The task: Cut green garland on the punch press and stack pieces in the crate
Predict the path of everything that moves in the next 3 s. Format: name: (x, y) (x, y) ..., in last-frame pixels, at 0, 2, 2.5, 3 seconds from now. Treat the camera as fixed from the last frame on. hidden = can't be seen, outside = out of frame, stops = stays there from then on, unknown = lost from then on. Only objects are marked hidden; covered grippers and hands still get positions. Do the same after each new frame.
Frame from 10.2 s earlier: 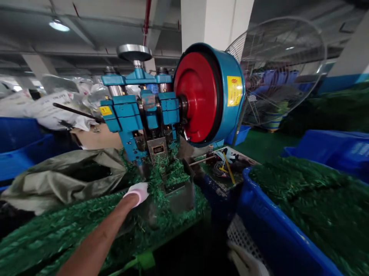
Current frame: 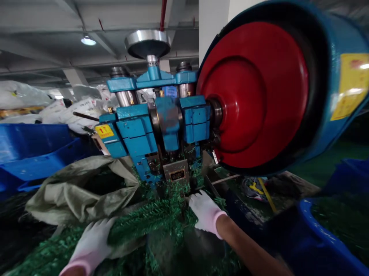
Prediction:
long green garland bundle: (124, 228) hidden hidden (139, 223)

